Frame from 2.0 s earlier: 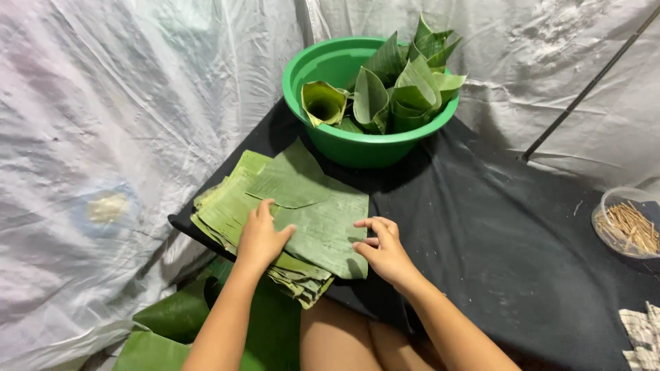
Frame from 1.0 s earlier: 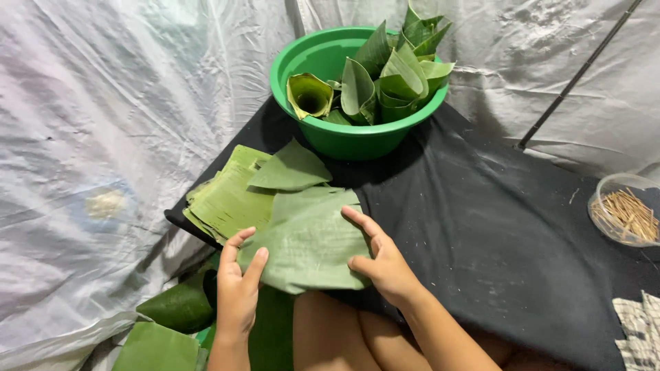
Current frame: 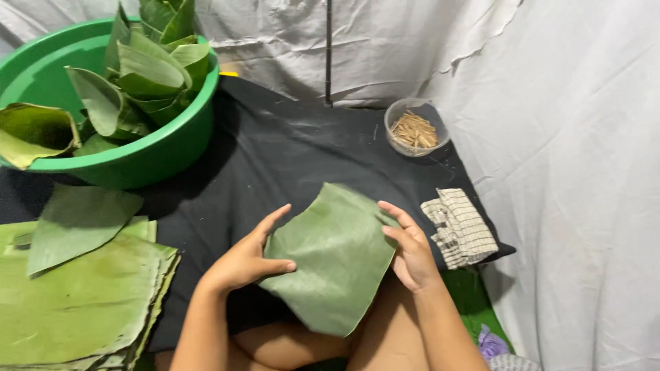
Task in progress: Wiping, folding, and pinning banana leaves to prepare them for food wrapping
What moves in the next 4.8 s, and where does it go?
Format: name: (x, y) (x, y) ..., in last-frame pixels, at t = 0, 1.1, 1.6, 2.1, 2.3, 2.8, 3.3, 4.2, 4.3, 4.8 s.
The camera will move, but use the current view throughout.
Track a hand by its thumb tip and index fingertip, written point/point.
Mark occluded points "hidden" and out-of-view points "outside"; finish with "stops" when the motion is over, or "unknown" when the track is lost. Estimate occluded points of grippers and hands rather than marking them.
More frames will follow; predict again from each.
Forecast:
banana leaf sheet: (332, 258) (328, 241) (334, 243) (343, 243) (335, 237) (329, 242) (332, 246) (338, 247) (336, 245) (335, 232)
narrow banana leaf strip: hidden hidden hidden hidden hidden (421, 216) (513, 214) hidden hidden hidden
left hand: (297, 270)/(292, 203) (285, 210)/(288, 187) (282, 201)/(282, 187) (334, 235)/(331, 207) (367, 247)/(359, 216) (368, 247)/(362, 220) (501, 232)/(494, 206) (315, 239)/(291, 215) (306, 247)/(281, 228) (303, 234)/(294, 212)
right hand: (386, 230)/(383, 205) (385, 237)/(390, 213) (386, 244)/(389, 218) (370, 239)/(375, 224) (375, 243)/(376, 231) (437, 227)/(453, 226) (485, 232)/(500, 228) (408, 248)/(406, 238) (383, 257)/(380, 243) (369, 243)/(372, 219)

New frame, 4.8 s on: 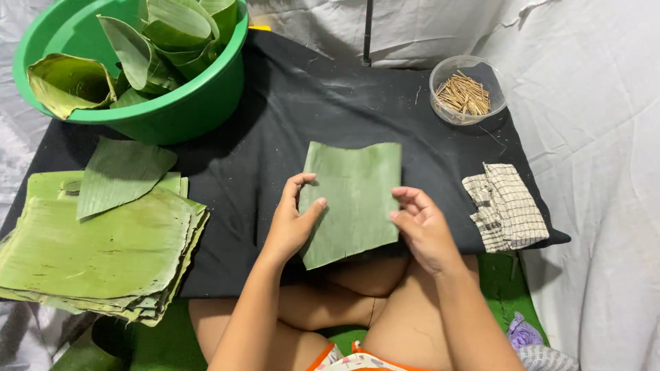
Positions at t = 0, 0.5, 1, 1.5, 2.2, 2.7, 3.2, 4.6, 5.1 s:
banana leaf sheet: (353, 201) (379, 193) stops
checkered wiping cloth: (505, 206) (505, 206) (505, 206) (492, 190) (317, 162) (403, 140) (357, 181) (370, 196) (369, 149)
left hand: (321, 201)/(314, 177) (331, 204)/(327, 173) (337, 213)/(325, 191) (343, 229)/(327, 200) (342, 228)/(324, 194) (347, 237)/(324, 193) (346, 241)/(325, 195) (346, 246)/(326, 195) (346, 247)/(324, 192)
right hand: (392, 214)/(398, 189) (434, 201)/(428, 158) (428, 198)/(421, 161) (492, 209)/(495, 188) (328, 182)/(318, 168) (412, 153)/(408, 138) (365, 204)/(357, 183) (373, 212)/(366, 194) (369, 165)/(366, 141)

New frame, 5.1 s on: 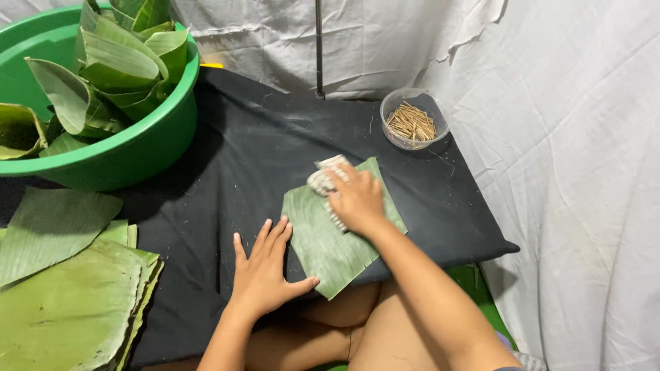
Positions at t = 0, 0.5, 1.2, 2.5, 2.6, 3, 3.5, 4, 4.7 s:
banana leaf sheet: (338, 229) (338, 229) (357, 219) (368, 244) stops
checkered wiping cloth: (330, 179) (431, 180) (435, 176) (300, 213) (302, 211) (368, 184) (315, 248) (409, 217) (419, 250)
left hand: (316, 281)/(289, 226) (331, 314)/(328, 260) (290, 213)/(293, 190) (332, 284)/(295, 224) (331, 285)/(293, 223) (330, 284)/(292, 219) (324, 279)/(295, 223) (332, 281)/(296, 223) (330, 283)/(295, 223)
right hand: (332, 195)/(326, 171) (434, 196)/(430, 176) (412, 190)/(411, 177) (303, 233)/(297, 215) (301, 235)/(290, 214) (368, 202)/(364, 180) (315, 272)/(309, 249) (406, 235)/(404, 217) (423, 263)/(415, 254)

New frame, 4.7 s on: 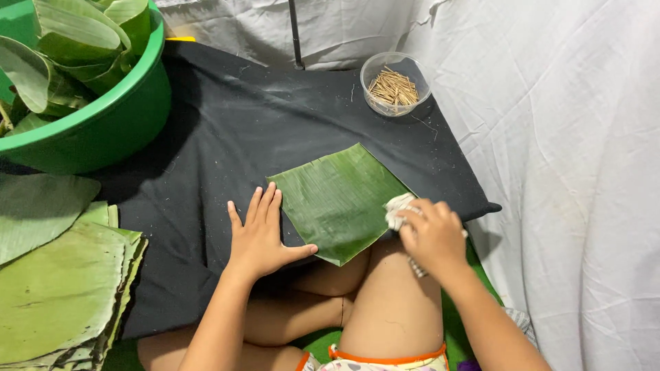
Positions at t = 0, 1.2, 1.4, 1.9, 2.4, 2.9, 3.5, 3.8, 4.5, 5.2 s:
banana leaf sheet: (338, 202) (338, 202) (338, 202) (338, 202) (335, 191) (332, 184) stops
checkered wiping cloth: (404, 214) (308, 177) (292, 176) (420, 143) (438, 149) (425, 145) (314, 207) (316, 224) (289, 198) (314, 183)
left hand: (316, 249)/(279, 194) (320, 251)/(281, 198) (318, 253)/(281, 201) (331, 277)/(322, 222) (301, 224)/(298, 238) (298, 245)/(293, 240) (300, 240)/(284, 203) (300, 240)/(284, 202) (300, 244)/(278, 203) (302, 247)/(278, 199)
right hand: (408, 227)/(401, 219) (317, 199)/(303, 176) (292, 195)/(282, 176) (418, 152)/(415, 127) (402, 193)/(396, 190) (423, 167)/(429, 137) (339, 221)/(316, 211) (334, 238)/(324, 235) (289, 229)/(283, 199) (319, 208)/(314, 185)

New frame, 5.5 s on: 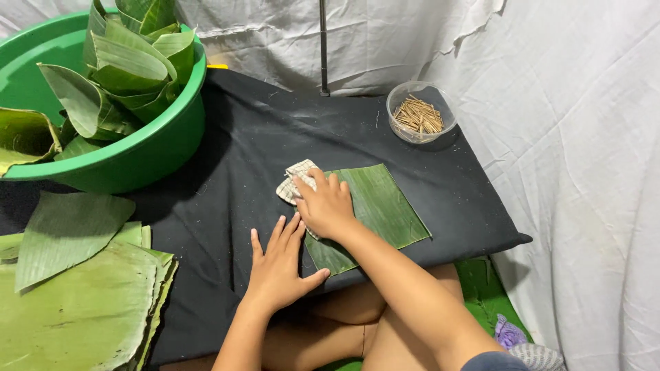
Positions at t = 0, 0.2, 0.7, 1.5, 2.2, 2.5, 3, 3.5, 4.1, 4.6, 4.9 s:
banana leaf sheet: (365, 212) (365, 212) (365, 212) (365, 212) (367, 202) (382, 197) (345, 233) (333, 243) (321, 219) (328, 208) (340, 212)
checkered wiping cloth: (299, 183) (316, 180) (336, 194) (452, 195) (479, 207) (479, 207) (479, 207) (479, 207) (479, 207) (456, 192) (369, 179)
left hand: (326, 272)/(304, 223) (325, 271)/(300, 224) (327, 273)/(302, 226) (327, 272)/(305, 228) (334, 275)/(325, 237) (324, 220)/(324, 218) (290, 243)/(283, 234) (309, 213)/(309, 178) (286, 192)/(283, 174) (281, 190)/(286, 170) (307, 215)/(292, 187)
right hand: (297, 200)/(296, 178) (320, 196)/(313, 173) (334, 210)/(335, 188) (450, 210)/(445, 191) (407, 192)/(411, 189) (405, 134)/(422, 133) (371, 190)/(367, 176) (344, 187)/(339, 182) (357, 172)/(349, 156) (452, 194)/(453, 179) (365, 171)/(367, 161)

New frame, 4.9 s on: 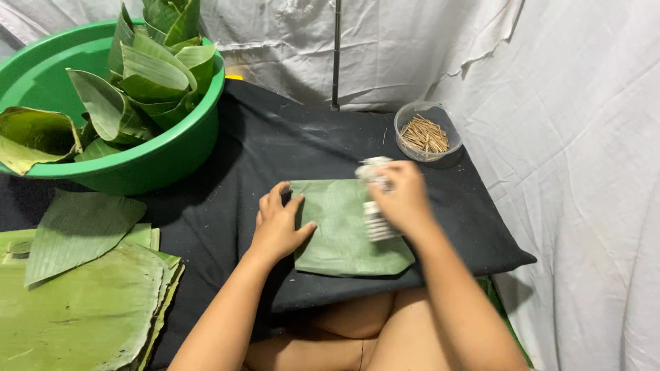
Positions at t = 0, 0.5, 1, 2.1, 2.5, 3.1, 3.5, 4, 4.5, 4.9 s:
checkered wiping cloth: (377, 196) (338, 186) (339, 177) (318, 216) (367, 218) (314, 226) (354, 195) (313, 184) (339, 207) (322, 212)
left hand: (314, 228)/(301, 200) (358, 209)/(346, 182) (355, 194)/(346, 178) (336, 238)/(324, 213) (399, 250)/(382, 220) (341, 255)/(324, 227) (380, 221)/(365, 195) (339, 206)/(323, 184) (361, 236)/(349, 210) (349, 235)/(334, 211)
right hand: (373, 188)/(376, 177) (369, 194)/(358, 182) (373, 186)/(364, 177) (388, 179)/(363, 182) (387, 178)/(359, 183) (386, 180)/(356, 186) (393, 179)/(365, 180) stops

